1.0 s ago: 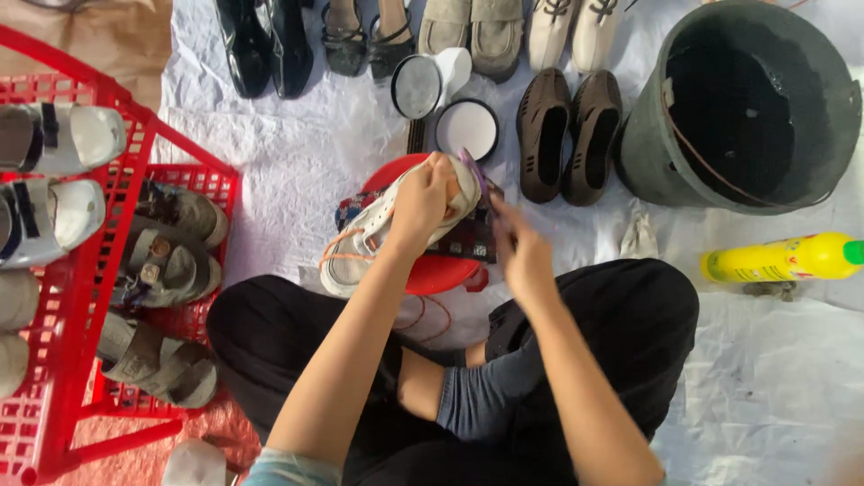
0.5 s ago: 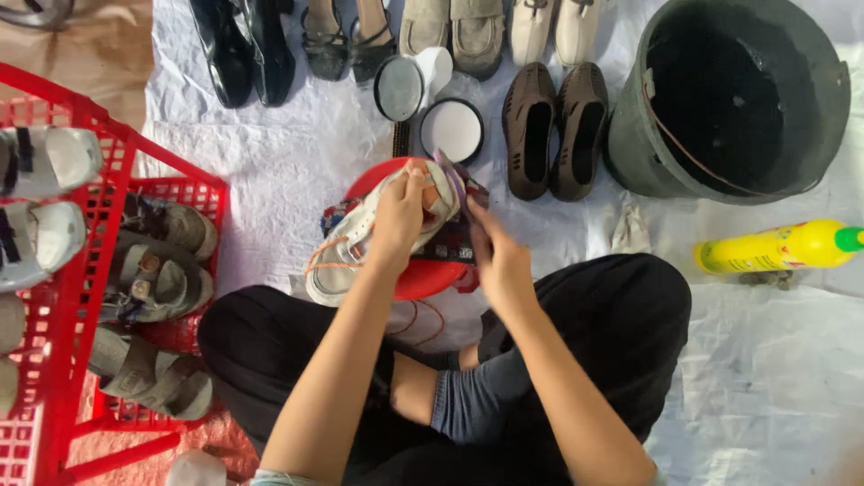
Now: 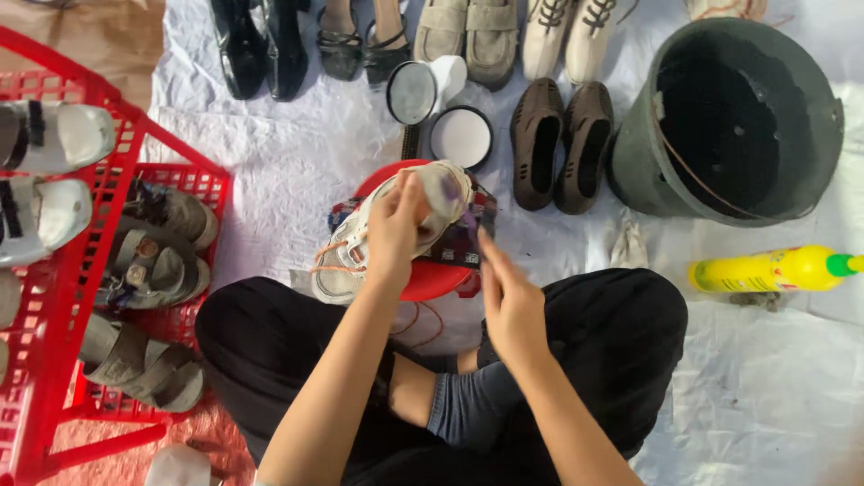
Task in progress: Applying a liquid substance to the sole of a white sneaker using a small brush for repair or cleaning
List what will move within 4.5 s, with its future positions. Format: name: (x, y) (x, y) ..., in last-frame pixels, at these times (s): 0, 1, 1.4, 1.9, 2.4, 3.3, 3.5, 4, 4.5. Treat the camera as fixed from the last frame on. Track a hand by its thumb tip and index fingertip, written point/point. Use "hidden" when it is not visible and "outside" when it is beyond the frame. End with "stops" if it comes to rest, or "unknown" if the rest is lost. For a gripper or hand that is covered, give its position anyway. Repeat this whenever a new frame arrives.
white sneaker with orange lining and laces: (367, 236) (379, 222) (372, 234) stops
purple toothbrush: (471, 223) (439, 263) (601, 189) (754, 128) (726, 132) (764, 190) (726, 169) (605, 190) (606, 205)
left hand: (416, 173)/(424, 187) (328, 197)/(358, 196) (416, 162)/(428, 170) (426, 177)/(417, 170) (484, 427)/(500, 413) (479, 398)/(506, 394) (477, 401)/(506, 396) (477, 406)/(505, 395) (336, 323)/(326, 304)
right hand: (484, 265)/(474, 231) (466, 307)/(454, 272) (601, 225)/(616, 208) (748, 181)/(754, 177) (738, 141)/(736, 146) (784, 238)/(785, 232) (734, 230)/(732, 222) (615, 209)/(614, 211) (635, 262)/(669, 247)

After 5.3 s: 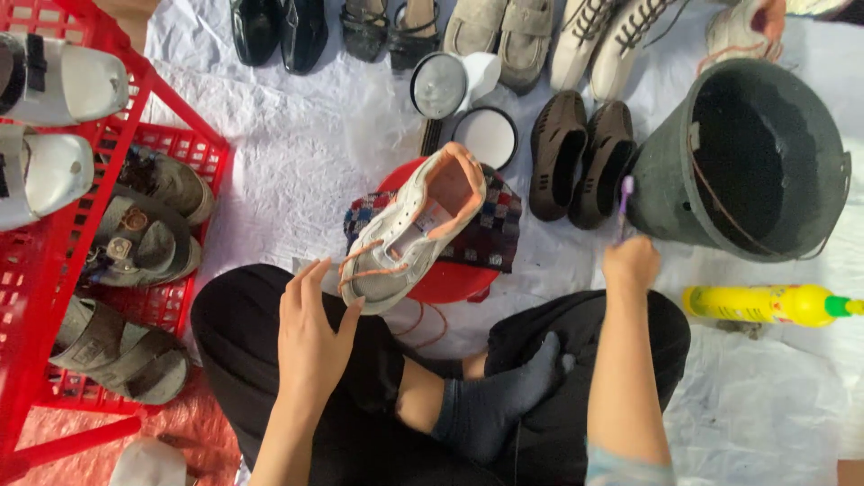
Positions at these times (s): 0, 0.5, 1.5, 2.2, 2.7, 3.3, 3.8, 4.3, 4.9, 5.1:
white sneaker with orange lining and laces: (412, 229) (412, 229) (412, 229) (412, 229) (412, 229) (412, 229) (415, 231) (454, 224) stops
purple toothbrush: (625, 209) (613, 205) (608, 222) stops
left hand: (363, 302)/(328, 261) (362, 310)/(320, 259) (363, 293)/(343, 247) (380, 292)/(370, 265) (340, 284)/(321, 259) (363, 302)/(326, 255) (391, 328)/(332, 246) (475, 324)/(405, 261) (436, 308)/(408, 271) (435, 308)/(416, 296)
right hand: (618, 247)/(631, 253) (617, 222)/(633, 219) (499, 261)/(512, 237) (504, 283)/(513, 266) (498, 229)/(513, 232) (505, 232)/(526, 246) (508, 236)/(526, 250) (504, 233)/(522, 249) (497, 294)/(508, 268) (488, 332)/(486, 323)

